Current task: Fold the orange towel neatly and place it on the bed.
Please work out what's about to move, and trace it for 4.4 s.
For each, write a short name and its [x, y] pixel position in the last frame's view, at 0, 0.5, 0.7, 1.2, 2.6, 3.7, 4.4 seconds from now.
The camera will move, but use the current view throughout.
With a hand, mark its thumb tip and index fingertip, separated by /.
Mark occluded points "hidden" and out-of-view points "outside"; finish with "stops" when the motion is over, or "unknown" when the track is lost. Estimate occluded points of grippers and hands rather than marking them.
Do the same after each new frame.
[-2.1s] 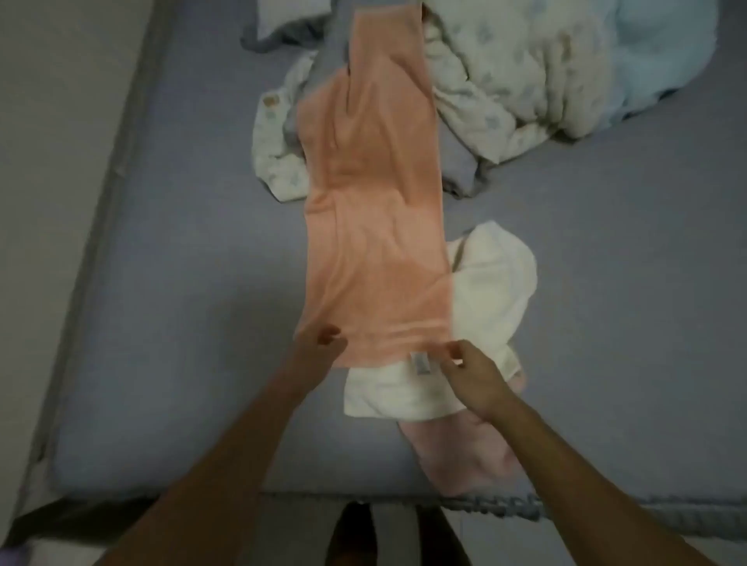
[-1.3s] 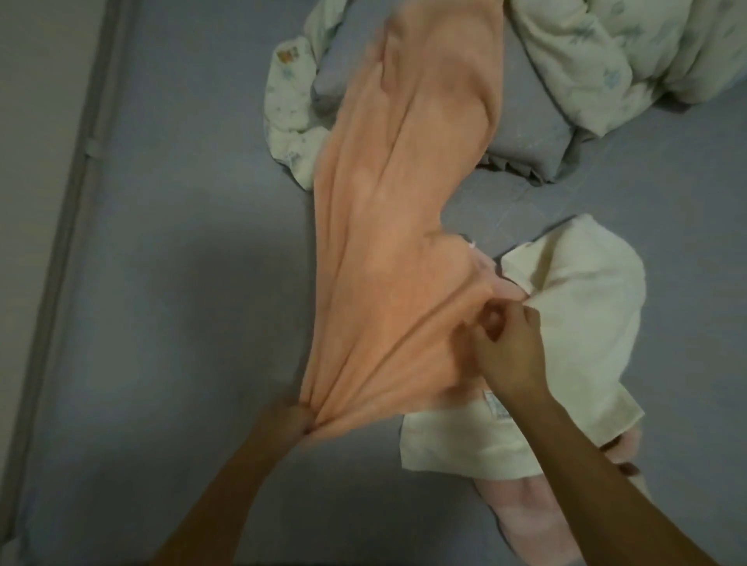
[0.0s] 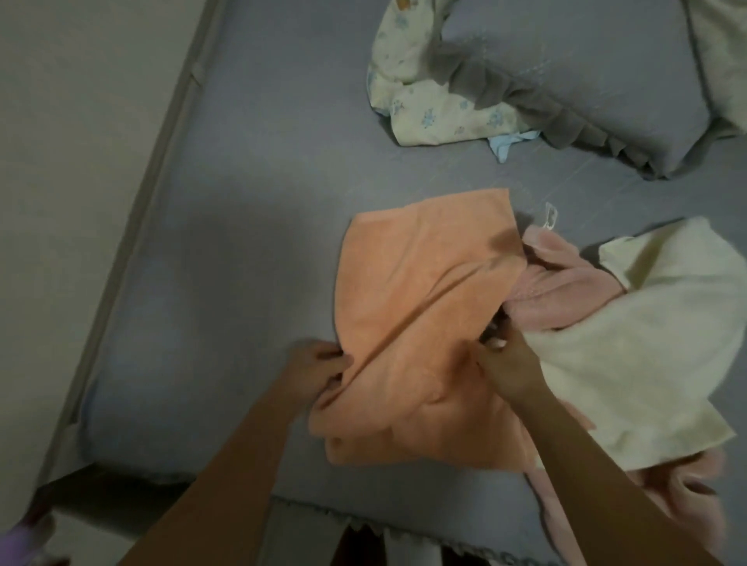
orange towel: [420, 333] [382, 339] [361, 201] [291, 305] [389, 320] [321, 289] [306, 298]
left hand: [350, 365]/[348, 372] [267, 279]/[274, 280] [94, 61]/[103, 59] [172, 354]/[185, 365] [323, 244]/[323, 251] [228, 256]/[234, 274] [240, 387]/[234, 388]
right hand: [465, 344]/[480, 343] [487, 260]/[479, 257] outside [516, 345]/[523, 367] [480, 261]/[489, 266] [412, 243]/[421, 242] [422, 363]/[427, 374]

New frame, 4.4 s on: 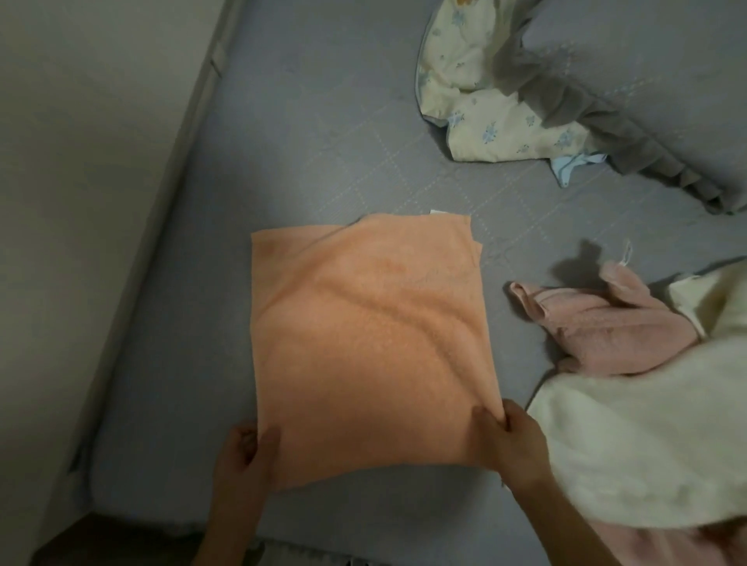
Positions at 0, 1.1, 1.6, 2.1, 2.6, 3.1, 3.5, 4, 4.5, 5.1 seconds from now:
orange towel: [373, 348] [381, 411] [386, 411] [378, 404] [381, 405] [383, 413] [389, 424] [389, 445] [390, 389] [377, 359]
left hand: [274, 430]/[268, 433] [269, 314]/[264, 323] [275, 293]/[273, 294] [278, 377]/[261, 380] [279, 495]/[285, 521] [269, 526]/[275, 520] [278, 539]/[289, 557] [252, 556]/[254, 562] [266, 379]/[274, 354] [240, 311]/[250, 325]
right hand: [478, 407]/[483, 419] [480, 329]/[482, 340] [501, 293]/[497, 298] [481, 371]/[486, 378] [485, 428]/[484, 430] [505, 481]/[508, 506] [521, 530]/[536, 562] [539, 526]/[548, 551] [519, 327]/[516, 334] [488, 311]/[496, 326]

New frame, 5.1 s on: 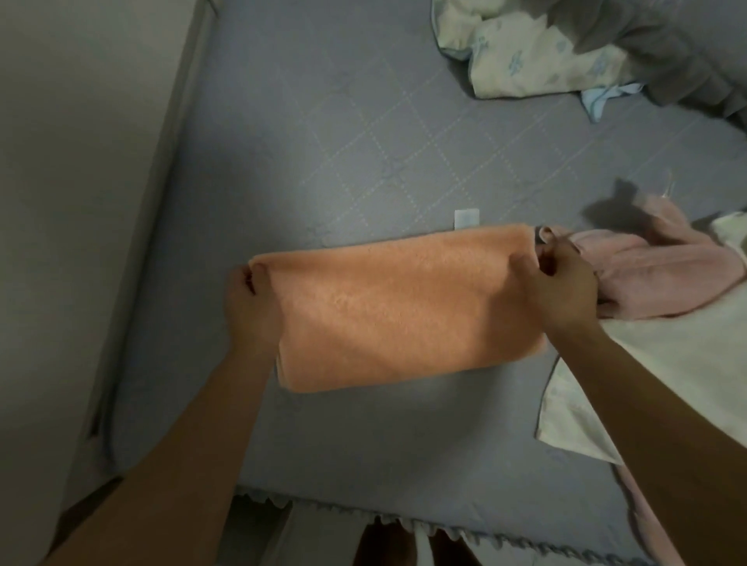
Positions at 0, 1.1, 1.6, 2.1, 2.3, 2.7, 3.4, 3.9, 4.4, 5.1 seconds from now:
orange towel: [403, 309] [415, 303] [415, 303] [408, 321] [422, 346] [466, 369] [495, 425] [469, 340] [463, 334] [465, 329]
left hand: [256, 266]/[266, 282] [336, 319]/[319, 276] [347, 280]/[337, 251] [313, 315]/[307, 311] [333, 381]/[323, 362] [418, 476]/[414, 480] outside/[480, 564] [411, 308]/[395, 282] [404, 323]/[395, 330] [401, 312]/[399, 316]
right hand: [520, 254]/[529, 269] [366, 308]/[372, 257] [370, 335]/[374, 281] [505, 311]/[538, 262] [489, 376]/[495, 390] [522, 424]/[524, 426] outside/[591, 546] [538, 294]/[536, 291] [541, 324]/[542, 327] [525, 291]/[535, 274]

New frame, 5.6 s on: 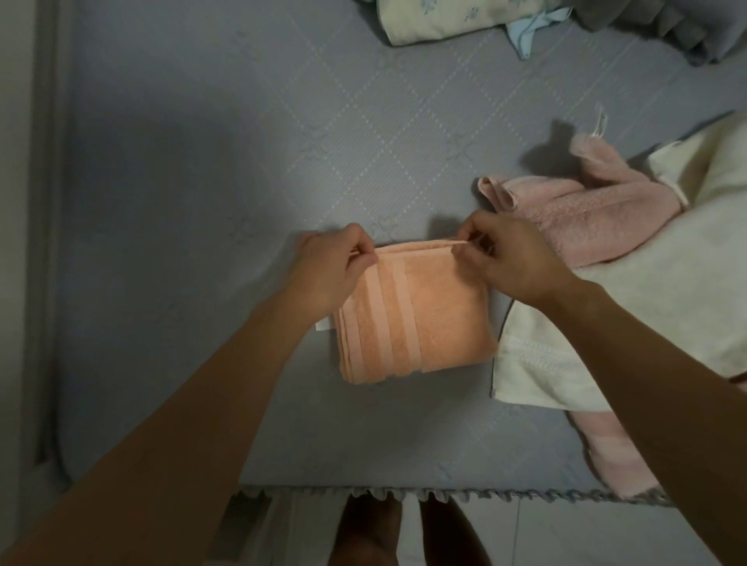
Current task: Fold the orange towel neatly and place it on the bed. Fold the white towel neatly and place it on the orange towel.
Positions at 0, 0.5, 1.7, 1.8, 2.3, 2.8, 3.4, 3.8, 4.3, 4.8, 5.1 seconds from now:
orange towel: [416, 309] [412, 305] [219, 281] stops
white towel: [665, 286] [665, 286] [665, 286] [665, 286] [690, 281] outside outside [592, 358] [480, 323] [500, 325] [554, 323]
pink towel: [595, 210] [595, 210] [595, 210] [595, 210] [595, 210] [595, 210] [595, 210] [595, 210] [673, 332] [746, 269] outside
left hand: [374, 255]/[369, 254] [359, 259]/[331, 241] [337, 353]/[345, 336] [440, 351]/[447, 334] [659, 300]/[648, 236] [708, 464]/[688, 469] outside/[719, 378] [525, 462]/[466, 372] [427, 384]/[409, 362] [461, 360]/[438, 335] [526, 367]/[550, 363]
right hand: [460, 247]/[461, 244] [466, 261]/[475, 244] [528, 325]/[518, 315] [627, 325]/[623, 307] outside/[717, 328] outside/[713, 356] outside/[736, 372] outside [546, 355]/[548, 345] [679, 299]/[683, 304] [581, 363]/[569, 346]

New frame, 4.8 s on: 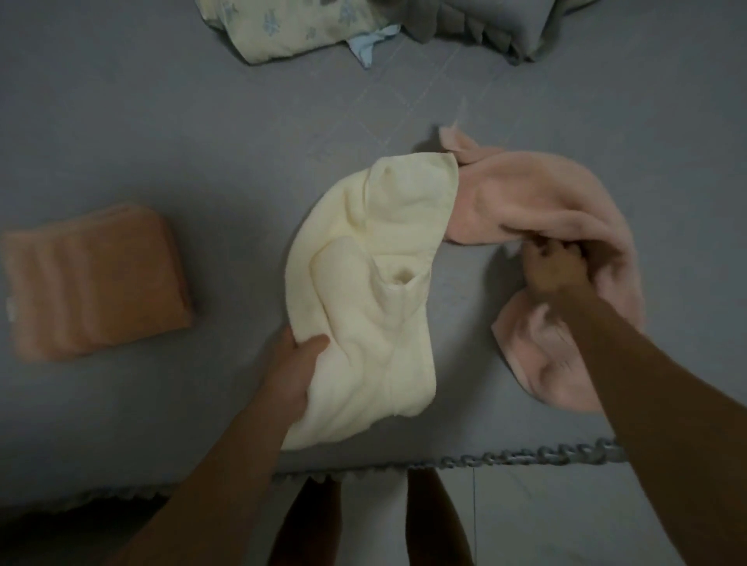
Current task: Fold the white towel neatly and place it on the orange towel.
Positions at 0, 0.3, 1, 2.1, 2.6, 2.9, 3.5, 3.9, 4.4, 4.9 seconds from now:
white towel: [364, 298] [394, 286] [386, 307] [346, 311] [332, 181] [344, 317] [353, 331] [385, 351] [379, 354] [278, 209]
left hand: [328, 333]/[315, 315] [368, 326]/[387, 319] [305, 356]/[317, 341] [288, 342]/[303, 327] [85, 156]/[73, 114] [248, 386]/[242, 361] [276, 295]/[255, 277] [324, 343]/[320, 347] [356, 308]/[338, 316] [88, 151]/[138, 138]
right hand: [519, 259]/[531, 266] [427, 321]/[430, 312] [455, 309]/[454, 307] [375, 293]/[366, 305] [532, 131]/[508, 118] [448, 357]/[448, 360] [363, 263]/[386, 219] [482, 359]/[487, 341] [440, 269]/[472, 269] [406, 141]/[404, 114]

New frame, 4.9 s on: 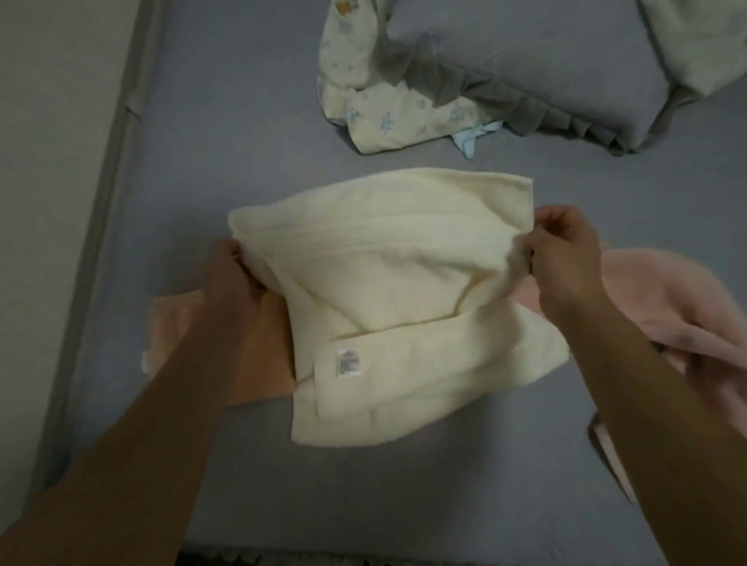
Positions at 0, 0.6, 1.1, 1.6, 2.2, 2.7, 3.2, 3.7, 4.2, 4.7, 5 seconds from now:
white towel: [403, 303] [382, 306] [386, 308] [392, 302] [389, 277] [387, 280] [397, 302] [437, 318] [444, 372] [457, 385] [462, 379]
pink towel: [675, 321] [675, 321] [675, 321] [675, 321] [675, 321] [709, 335] [730, 329] stops
left hand: [242, 242]/[286, 234] [301, 256]/[304, 219] [333, 327]/[326, 329] [272, 273]/[282, 282] [311, 283]/[311, 260] [420, 387]/[428, 373] [341, 407]/[309, 404] [353, 453]/[358, 462] [381, 522]/[386, 545] [325, 363]/[317, 362] [324, 363]/[326, 366]
right hand: [529, 245]/[531, 222] [492, 304]/[507, 294] [490, 323]/[506, 320] [490, 308]/[479, 290] [495, 273]/[494, 243] [619, 289]/[615, 263] [510, 333]/[509, 309] [620, 349]/[622, 354] [608, 411]/[615, 420] [505, 251]/[506, 254] [527, 253]/[529, 247]

